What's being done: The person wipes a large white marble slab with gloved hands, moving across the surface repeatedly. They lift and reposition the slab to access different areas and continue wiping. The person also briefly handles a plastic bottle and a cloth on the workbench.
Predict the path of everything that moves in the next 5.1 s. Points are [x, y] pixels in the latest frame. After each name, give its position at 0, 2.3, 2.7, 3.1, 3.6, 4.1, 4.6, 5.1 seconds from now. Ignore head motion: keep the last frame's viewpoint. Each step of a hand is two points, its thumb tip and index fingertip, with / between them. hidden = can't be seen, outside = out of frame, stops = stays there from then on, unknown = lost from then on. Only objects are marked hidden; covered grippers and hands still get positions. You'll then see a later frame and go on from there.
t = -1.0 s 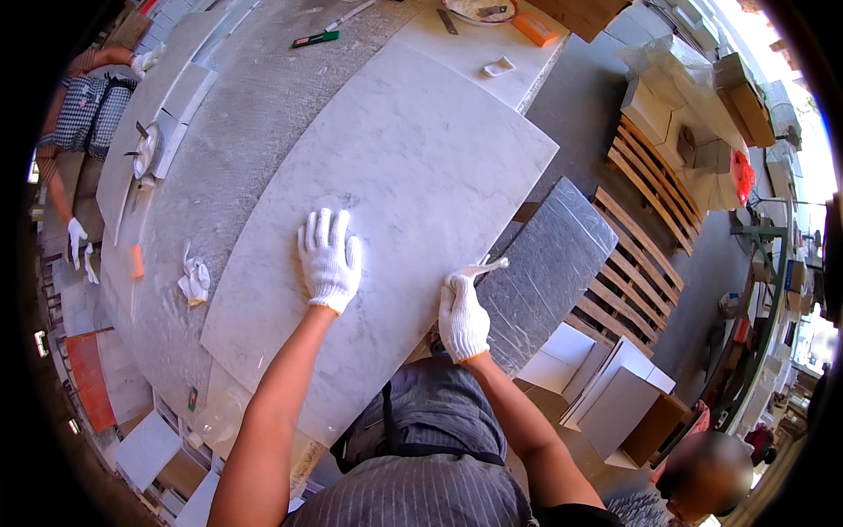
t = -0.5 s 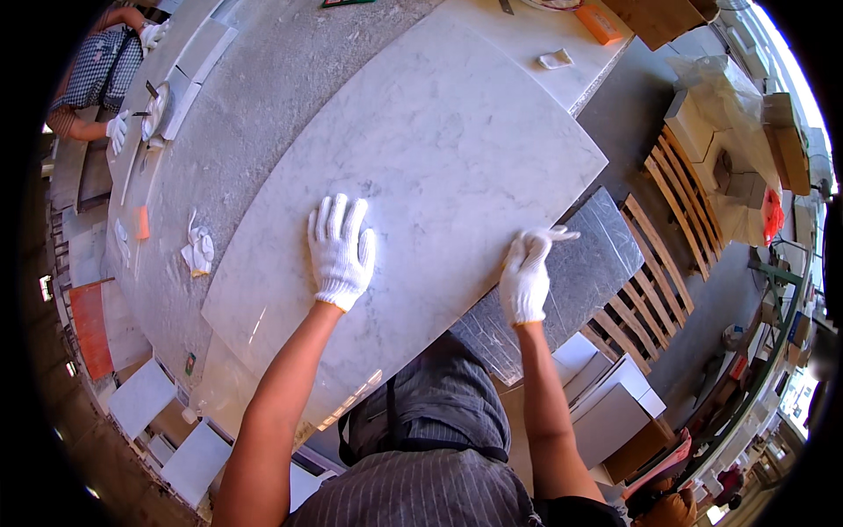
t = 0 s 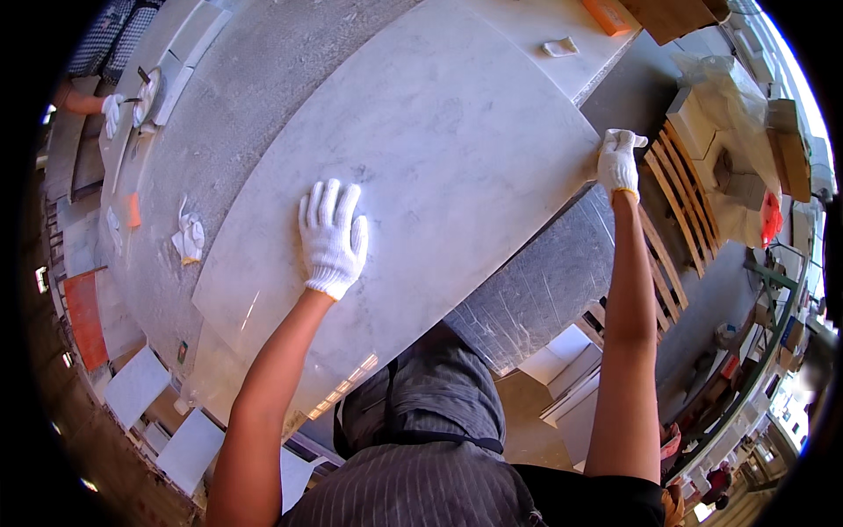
loose white knit glove (wiping rag): [632, 140] [417, 339] [526, 254] [396, 351] [404, 343] [481, 289] [585, 193] [631, 137]
left hand: [359, 219]/[350, 187] [301, 347]/[295, 335] [297, 351]/[292, 337] [299, 350]/[290, 335] [298, 352]/[293, 338] [296, 353]/[291, 338] [290, 357]/[286, 341] [283, 361]/[278, 345]
right hand: [604, 134]/[610, 135] [414, 362]/[418, 340] [496, 254]/[512, 244] [382, 363]/[388, 348] [389, 352]/[393, 346] [454, 293]/[461, 290] [554, 198]/[566, 194] [602, 136]/[612, 133]

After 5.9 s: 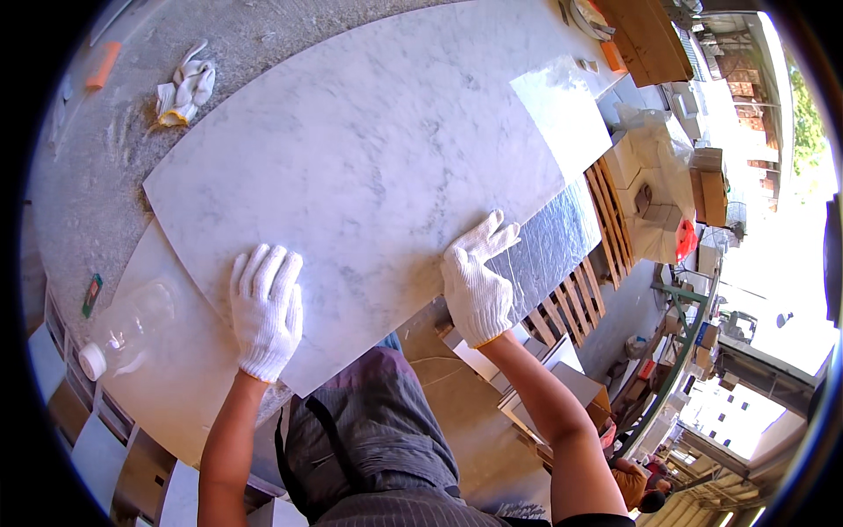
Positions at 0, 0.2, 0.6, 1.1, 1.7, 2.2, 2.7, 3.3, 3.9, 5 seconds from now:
loose white knit glove (wiping rag): [479, 242] [504, 226] [584, 167] [615, 141] [366, 319] [309, 410] [366, 425] [375, 406] [469, 365] [510, 343]
clear plastic bottle with white cap: [129, 329] [129, 329] [129, 329] [129, 329] [129, 329] [129, 329] [129, 329] [240, 303] [521, 188] [623, 129]
left hand: [293, 287]/[294, 257] [290, 290]/[291, 260] [276, 299]/[273, 270] [272, 298]/[271, 268] [295, 282]/[295, 259] [214, 373]/[173, 364] [186, 296]/[119, 291] [261, 292]/[216, 244] [437, 187]/[484, 140] [588, 146]/[589, 136]
right hand: [455, 273]/[466, 251] [486, 244]/[490, 236] [560, 165]/[567, 167] [592, 135]/[597, 135] [350, 341]/[352, 310] [308, 433]/[308, 424] [366, 439]/[369, 427] [376, 420]/[381, 409] [466, 371]/[470, 360] [518, 340]/[513, 339]

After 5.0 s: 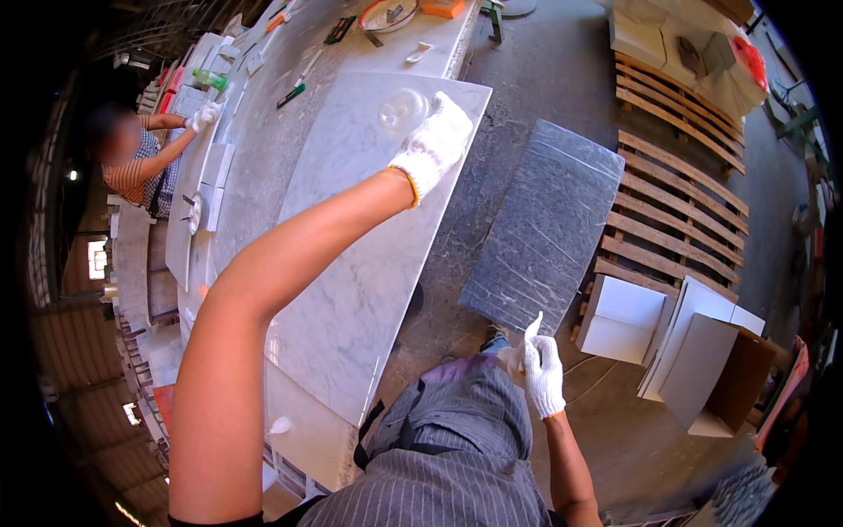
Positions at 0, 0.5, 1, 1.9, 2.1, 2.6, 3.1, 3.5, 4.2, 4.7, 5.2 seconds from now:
loose white knit glove (wiping rag): [523, 350] [531, 349] [526, 352] [499, 380] [487, 394] [448, 399] [462, 373] [419, 273] [501, 127] [494, 133] [512, 75]
clear plastic bottle with white cap: [408, 115] [438, 65] [417, 110] [330, 308] [320, 363] [258, 399] stops
left hand: [450, 133]/[445, 123] [470, 99]/[461, 90] [444, 138]/[450, 126] [373, 298]/[371, 282] [337, 357]/[319, 331] [275, 378]/[256, 385] [296, 397]/[278, 400] [337, 308]/[317, 292] [325, 277]/[309, 262] [321, 286]/[306, 269] [323, 283]/[307, 267]
right hand: [529, 345]/[530, 344] [538, 345]/[538, 343] [530, 347]/[530, 345] [498, 380]/[499, 376] [483, 392]/[486, 382] [447, 398]/[452, 385] [462, 375]/[473, 349] [423, 298]/[421, 284] [503, 144]/[494, 116] [479, 154]/[481, 135] [500, 93]/[506, 82]

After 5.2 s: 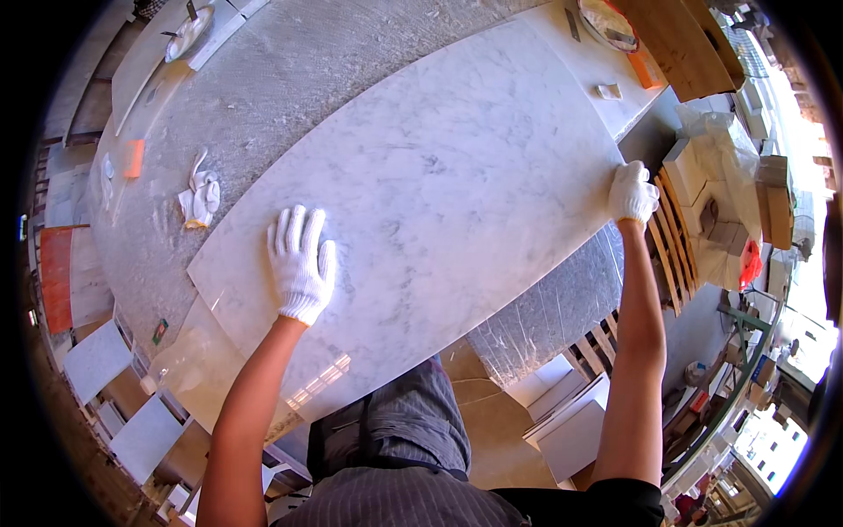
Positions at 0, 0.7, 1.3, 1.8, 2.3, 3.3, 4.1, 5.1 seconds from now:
loose white knit glove (wiping rag): [640, 175] [575, 235] [637, 175] [575, 235] [411, 343] [635, 188] [520, 277] [424, 344]
left hand: [329, 242]/[316, 210] [325, 241]/[315, 210] [323, 243]/[313, 211] [330, 233]/[320, 202] [337, 236]/[330, 211] [309, 270]/[306, 242] [324, 253]/[320, 228] [317, 259]/[315, 239]
right hand: [619, 176]/[629, 172] [552, 242]/[570, 225] [622, 168]/[630, 173] [557, 242]/[576, 225] [408, 347]/[427, 324] [615, 181]/[625, 186] [501, 288]/[519, 263] [396, 347]/[402, 340]

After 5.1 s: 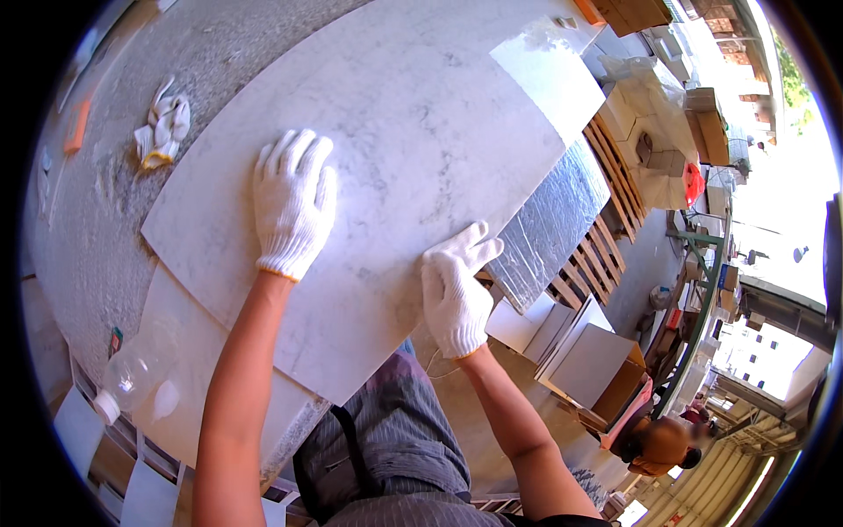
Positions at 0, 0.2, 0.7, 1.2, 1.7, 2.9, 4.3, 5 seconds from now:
loose white knit glove (wiping rag): [464, 252] [522, 189] [602, 102] [589, 111] [402, 310] [343, 356] [374, 320] [513, 191]
left hand: [327, 167]/[325, 141] [324, 171]/[323, 144] [308, 189]/[304, 157] [312, 178]/[312, 144] [333, 161]/[328, 134] [278, 391]/[275, 380] [286, 386]/[279, 374] [282, 379]/[279, 368]
right hand: [430, 265]/[435, 256] [499, 195]/[505, 194] [584, 97]/[589, 104] [570, 107]/[576, 114] [403, 327]/[409, 292] [355, 399]/[346, 389] [364, 359]/[351, 333] [489, 218]/[492, 193]

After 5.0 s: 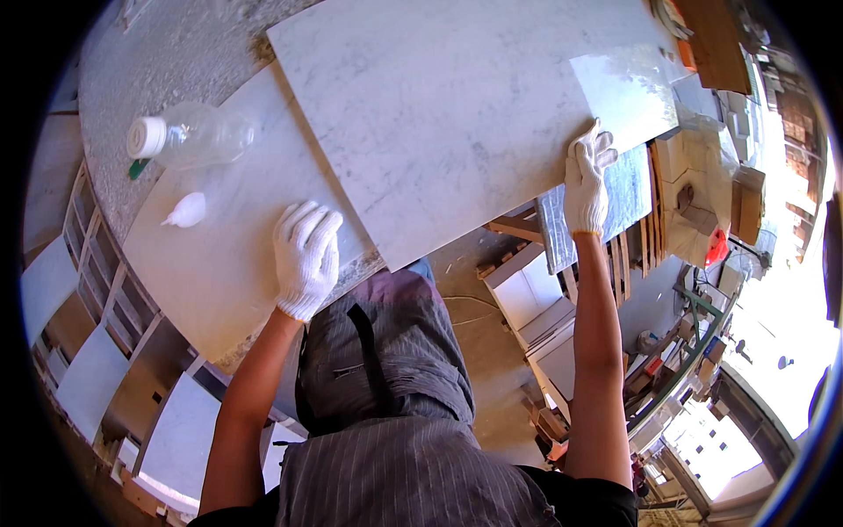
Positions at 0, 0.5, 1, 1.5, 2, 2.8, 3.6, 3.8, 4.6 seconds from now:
loose white knit glove (wiping rag): [594, 148] [595, 151] [653, 126] [580, 156] [676, 114] [535, 175] [285, 255] [306, 236] [266, 241]
left hand: [333, 232]/[339, 215] [329, 237]/[335, 218] [327, 194]/[316, 167] [354, 157]/[338, 128] [351, 159]/[330, 136] [380, 151]/[370, 126] [264, 312]/[258, 295] [276, 319]/[268, 303] [312, 282]/[308, 258]
right hand: [569, 161]/[576, 144] [572, 158]/[591, 139] [637, 126]/[645, 117] [569, 174]/[577, 149] [662, 115]/[669, 109] [514, 197]/[521, 172] [300, 284]/[293, 234] [360, 261]/[363, 222] [503, 111]/[516, 86]

